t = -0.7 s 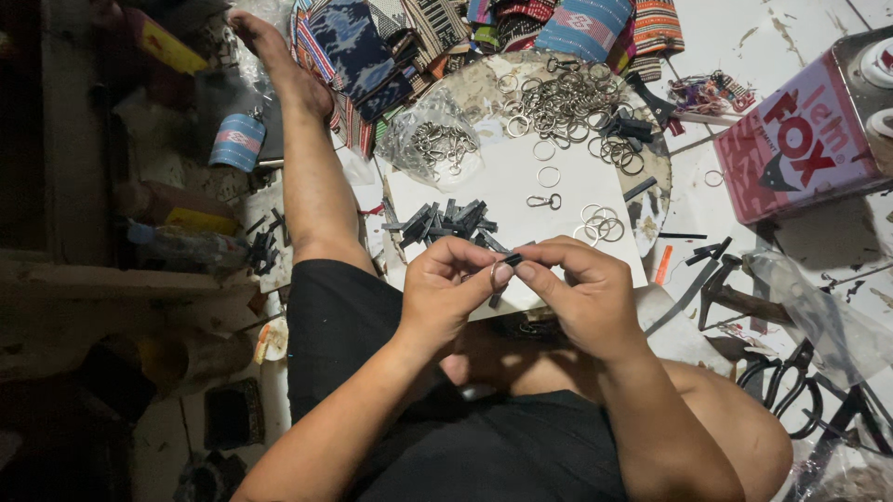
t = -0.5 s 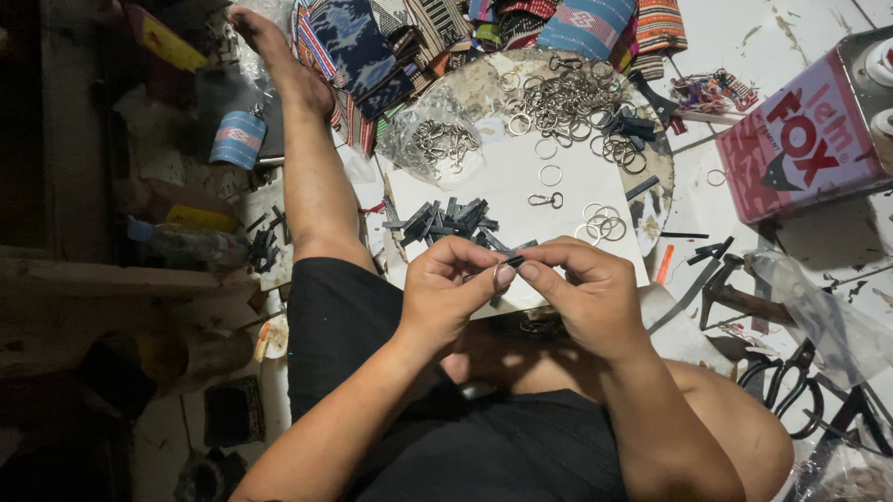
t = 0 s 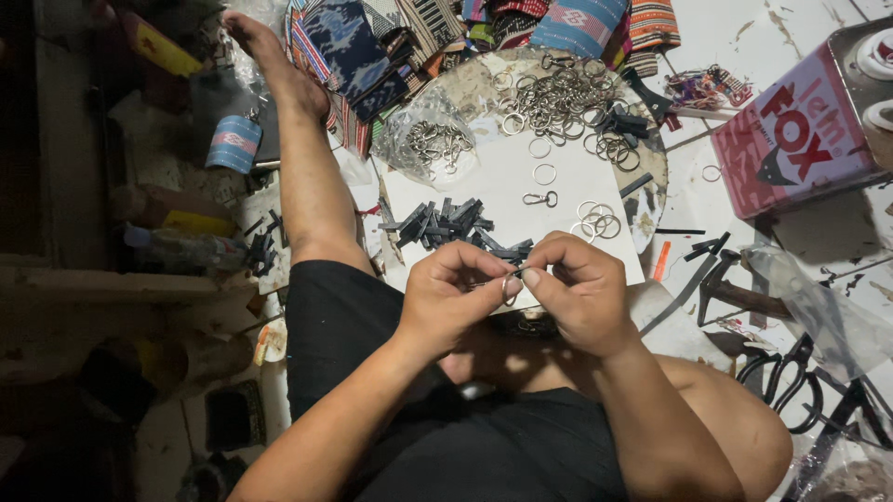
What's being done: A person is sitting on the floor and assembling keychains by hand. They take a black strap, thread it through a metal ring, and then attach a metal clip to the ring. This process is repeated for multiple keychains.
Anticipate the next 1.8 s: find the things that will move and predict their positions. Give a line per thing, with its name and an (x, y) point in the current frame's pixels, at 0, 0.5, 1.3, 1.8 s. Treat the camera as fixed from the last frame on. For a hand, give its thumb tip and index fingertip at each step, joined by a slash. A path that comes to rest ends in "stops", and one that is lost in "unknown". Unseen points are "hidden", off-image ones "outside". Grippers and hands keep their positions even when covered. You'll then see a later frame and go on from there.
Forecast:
metal key ring: (511, 284) (499, 254) (497, 257) (491, 255)
short black strap: (519, 271) (516, 253) stops
left hand: (514, 284)/(498, 271) (486, 253)/(494, 236) (486, 252)/(489, 242) (479, 250)/(488, 238)
right hand: (525, 269)/(526, 269) (526, 256)/(529, 253) (513, 269)/(513, 260) (507, 261)/(507, 265)

